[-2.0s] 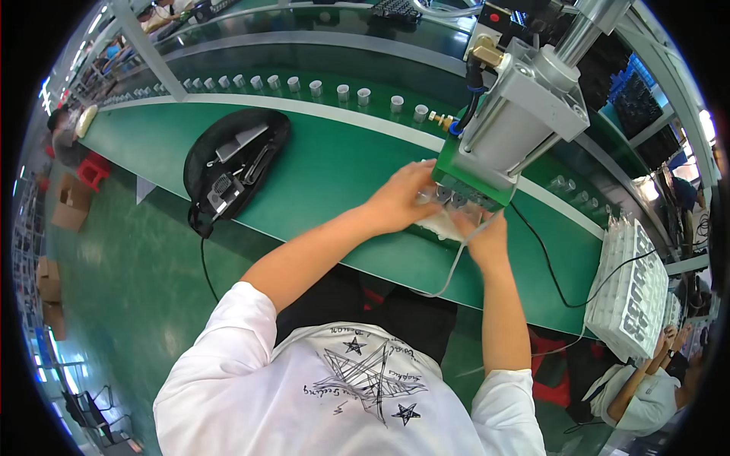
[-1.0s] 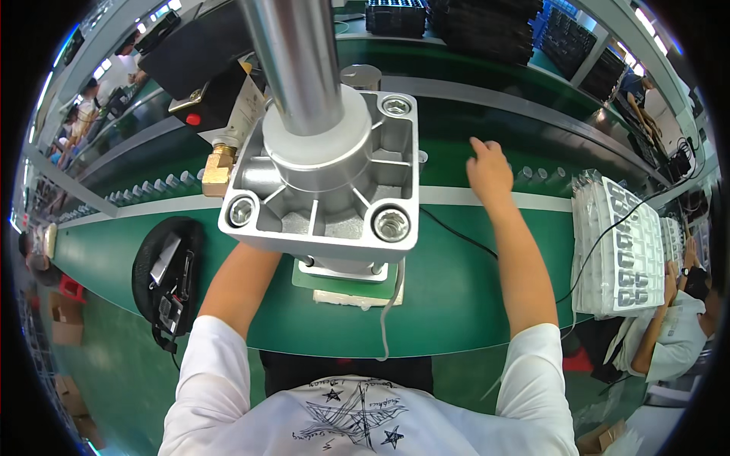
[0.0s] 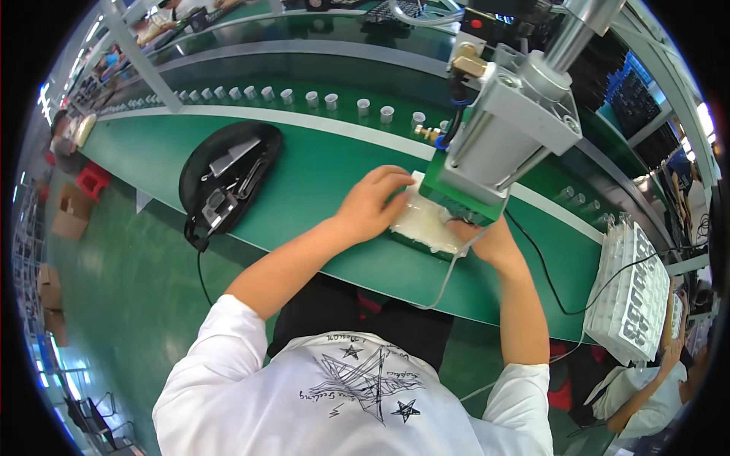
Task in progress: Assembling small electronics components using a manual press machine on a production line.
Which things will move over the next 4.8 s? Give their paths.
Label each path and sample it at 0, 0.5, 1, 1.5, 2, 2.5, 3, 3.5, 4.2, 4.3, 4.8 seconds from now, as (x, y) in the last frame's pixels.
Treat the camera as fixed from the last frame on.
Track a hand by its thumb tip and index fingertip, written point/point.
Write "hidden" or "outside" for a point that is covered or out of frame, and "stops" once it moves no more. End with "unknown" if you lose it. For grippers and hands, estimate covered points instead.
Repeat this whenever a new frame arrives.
small silver cylindrical component: hidden (439, 211) (431, 209) (431, 209) (431, 209) (420, 184) hidden hidden hidden hidden hidden
small silver cylindrical component: (512, 193) (457, 216) (448, 214) (448, 214) (448, 214) (448, 214) (448, 214) (448, 214) hidden hidden hidden
small silver cylindrical component: hidden hidden hidden hidden hidden hidden (543, 188) (534, 170) (435, 211) stops
small silver cylindrical component: hidden hidden hidden hidden hidden hidden (570, 187) (570, 187) (508, 200) (499, 202) (449, 213)
left hand: (406, 198)/(410, 183) (429, 220)/(436, 202) (368, 208)/(372, 195) (372, 211)/(376, 202) (373, 210)/(378, 198) (425, 197)/(429, 171) (428, 138)/(424, 133) (399, 153)/(400, 136) (421, 211)/(423, 195) (421, 222)/(425, 202) (424, 219)/(433, 191)
right hand: (454, 224)/(457, 205) (450, 225)/(466, 202) (498, 206)/(494, 204) (497, 210)/(495, 206) (495, 216)/(496, 207) (484, 210)/(493, 193) (500, 167)/(499, 159) (538, 173)/(538, 161) (452, 220)/(452, 198) (444, 224)/(446, 204) (444, 217)/(452, 197)

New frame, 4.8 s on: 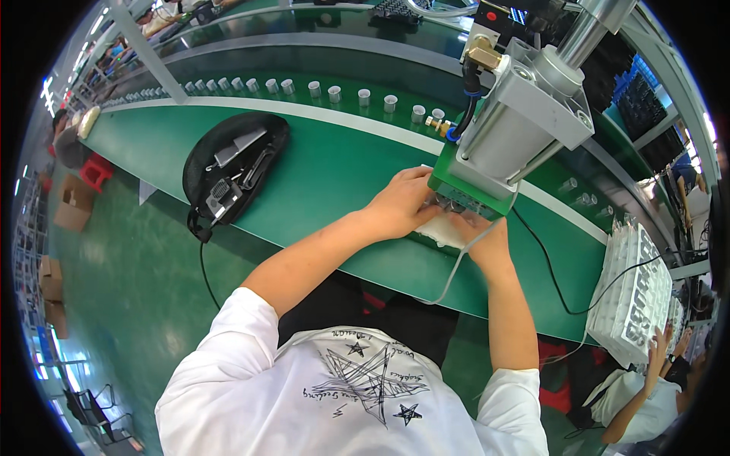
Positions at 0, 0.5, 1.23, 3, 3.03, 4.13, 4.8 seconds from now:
small silver cylindrical component: hidden hidden hidden (546, 179) (547, 185) (465, 205) (455, 211)
left hand: (435, 212)/(444, 185) (389, 202)/(393, 192) (390, 205)/(393, 197) (388, 145)/(388, 133) (389, 145)/(389, 136) (439, 211)/(447, 188) (392, 205)/(395, 194)
right hand: (455, 211)/(463, 191) (507, 199)/(500, 196) (498, 206)/(497, 201) (548, 180)/(551, 171) (547, 182)/(550, 172) (461, 218)/(468, 199) (501, 208)/(498, 205)

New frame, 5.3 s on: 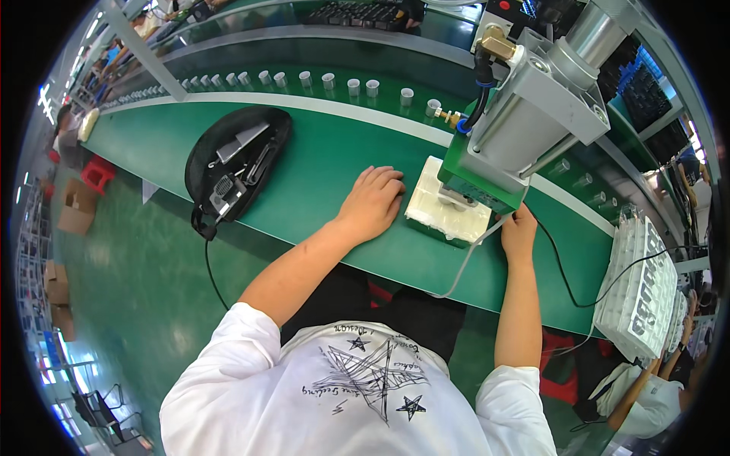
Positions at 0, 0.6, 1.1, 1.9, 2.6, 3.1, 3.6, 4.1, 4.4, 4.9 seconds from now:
small silver cylindrical component: (446, 198) (438, 161) hidden hidden hidden hidden hidden hidden hidden hidden
small silver cylindrical component: hidden hidden (555, 170) hidden hidden (455, 196) (449, 193) stops
small silver cylindrical component: hidden hidden (581, 184) (568, 154) (540, 168) (473, 204) (462, 200) (462, 200) (462, 200) (468, 197)
left hand: (396, 198)/(400, 188) (443, 173)/(446, 150) (425, 134)/(433, 120) (394, 139)/(399, 123) (418, 147)/(422, 136) (446, 211)/(455, 187) (438, 200)/(439, 172) (399, 202)/(400, 197) (398, 203)/(400, 198) (443, 203)/(449, 174)
right hand: (504, 204)/(502, 198) (505, 192)/(512, 174) (510, 149)/(511, 137) (565, 159)/(571, 151) (521, 170)/(526, 151) (465, 218)/(475, 190) (498, 201)/(500, 186) (509, 190)/(505, 187) (506, 193)/(505, 186) (468, 210)/(480, 189)

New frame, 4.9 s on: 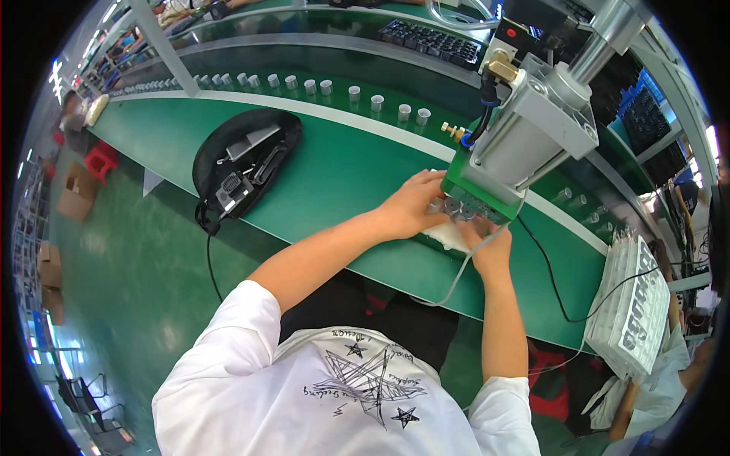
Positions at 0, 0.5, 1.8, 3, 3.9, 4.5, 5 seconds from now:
small silver cylindrical component: hidden (557, 197) (454, 211) (449, 206) (449, 206) (437, 129) hidden
small silver cylindrical component: hidden (575, 202) (469, 218) (464, 214) (464, 214) hidden hidden
right hand: (466, 224)/(479, 205) (509, 172)/(513, 157) (456, 225)/(458, 200) (502, 213)/(500, 209) (481, 222)/(493, 203) (514, 172)/(519, 163) (554, 195)/(560, 184)

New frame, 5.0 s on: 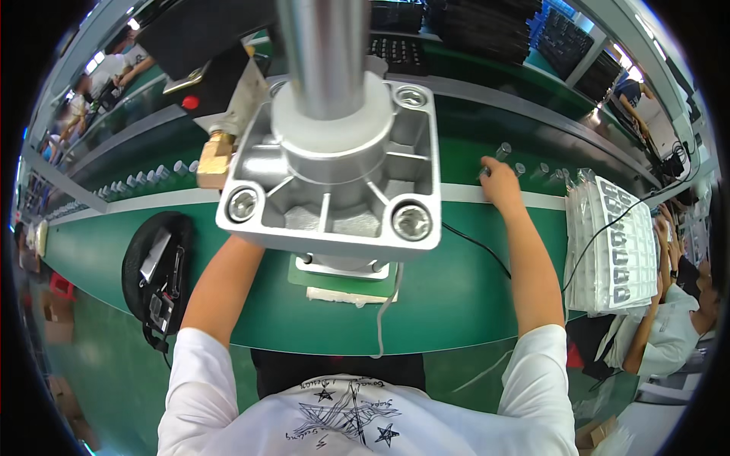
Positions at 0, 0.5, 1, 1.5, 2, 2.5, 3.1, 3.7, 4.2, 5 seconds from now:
small silver cylindrical component: (487, 171) (439, 204) (356, 259) (350, 252) (349, 256) (349, 256) (322, 198) hidden hidden hidden
small silver cylindrical component: (503, 152) (481, 143) (375, 259) (377, 245) (376, 248) (376, 248) hidden hidden hidden hidden
small silver cylindrical component: hidden hidden hidden hidden hidden hidden hidden hidden (489, 153) (385, 248)
left hand: (297, 193)/(297, 179) (275, 229)/(277, 224) (345, 269)/(341, 243) (345, 266)/(341, 241) (305, 276)/(304, 270) (306, 279)/(303, 267) (328, 207)/(323, 187) (287, 198)/(290, 185) (316, 176)/(318, 164) (355, 273)/(357, 246)
right hand: (482, 168)/(486, 152) (479, 150)/(479, 133) (357, 273)/(357, 246) (393, 249)/(398, 225) (431, 222)/(428, 217) (428, 234)/(428, 220) (428, 200)/(433, 179) (467, 157)/(476, 141) (489, 158)/(492, 142) (380, 277)/(381, 244)

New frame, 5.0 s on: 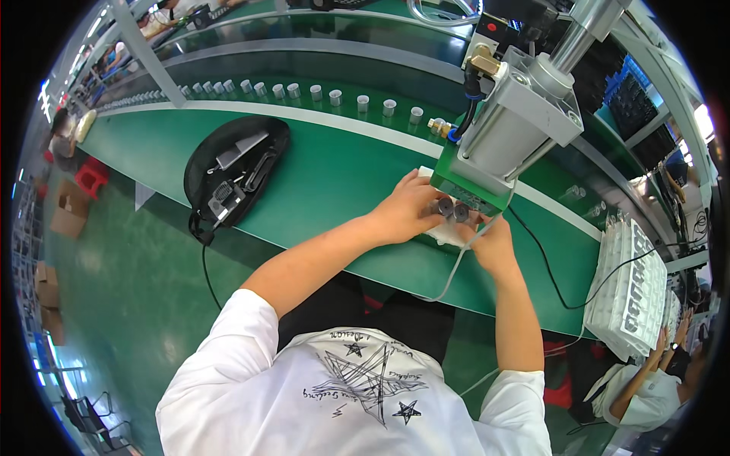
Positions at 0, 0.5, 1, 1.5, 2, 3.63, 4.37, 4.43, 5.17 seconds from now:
small silver cylindrical component: (445, 206) (439, 202) (439, 202) (439, 202) (423, 155) hidden hidden hidden hidden
small silver cylindrical component: hidden hidden hidden hidden hidden (465, 209) (444, 210) (444, 210) hidden
left hand: (438, 218)/(448, 197) (406, 206)/(411, 186) (391, 208)/(395, 199) (395, 204)/(395, 188) (426, 169)/(428, 148) (432, 197)/(434, 180) (396, 205)/(401, 185) (381, 209)/(385, 194) (384, 219)/(387, 213)
right hand: (456, 230)/(463, 204) (497, 209)/(499, 198) (498, 205)/(496, 199) (496, 209)/(500, 198) (498, 191)/(505, 175) (455, 214)/(457, 189) (496, 210)/(499, 201) (504, 205)/(501, 200) (495, 211)/(490, 209)

